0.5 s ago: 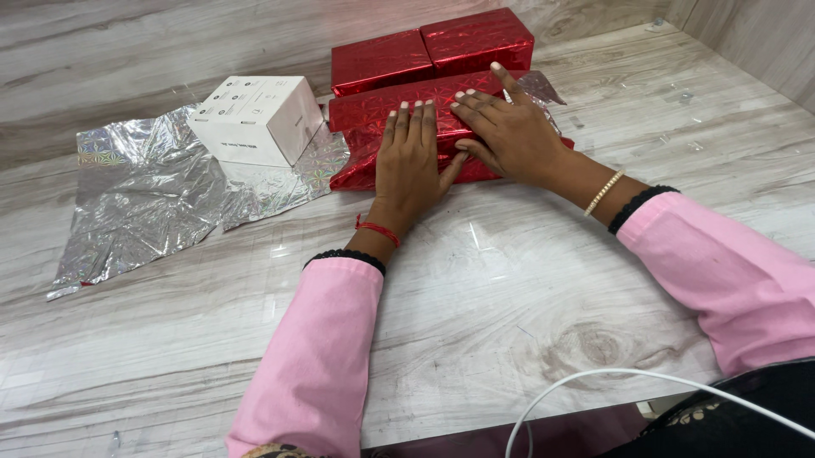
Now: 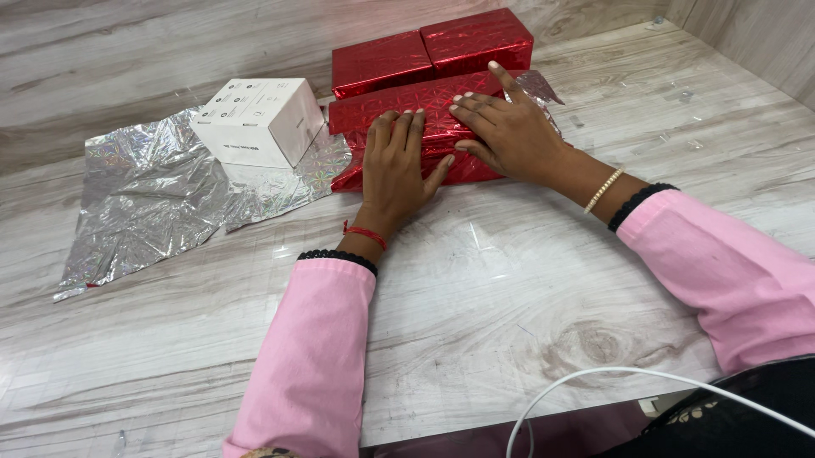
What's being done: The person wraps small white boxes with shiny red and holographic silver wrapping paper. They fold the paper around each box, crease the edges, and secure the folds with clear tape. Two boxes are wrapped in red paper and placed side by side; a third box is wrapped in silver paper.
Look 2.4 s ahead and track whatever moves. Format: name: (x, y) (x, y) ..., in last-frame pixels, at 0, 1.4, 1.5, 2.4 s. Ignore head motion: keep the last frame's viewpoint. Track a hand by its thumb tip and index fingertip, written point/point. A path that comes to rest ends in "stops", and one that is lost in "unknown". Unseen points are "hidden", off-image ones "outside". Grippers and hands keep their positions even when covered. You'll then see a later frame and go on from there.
box partly wrapped in shiny red paper: (441, 130) (444, 143) (443, 143) (450, 143)
left hand: (450, 155)/(417, 108) (444, 176)/(417, 128) (440, 176)/(412, 127) (319, 137)/(368, 146)
right hand: (455, 149)/(454, 108) (470, 183)/(466, 111) (470, 183)/(468, 110) (559, 86)/(521, 103)

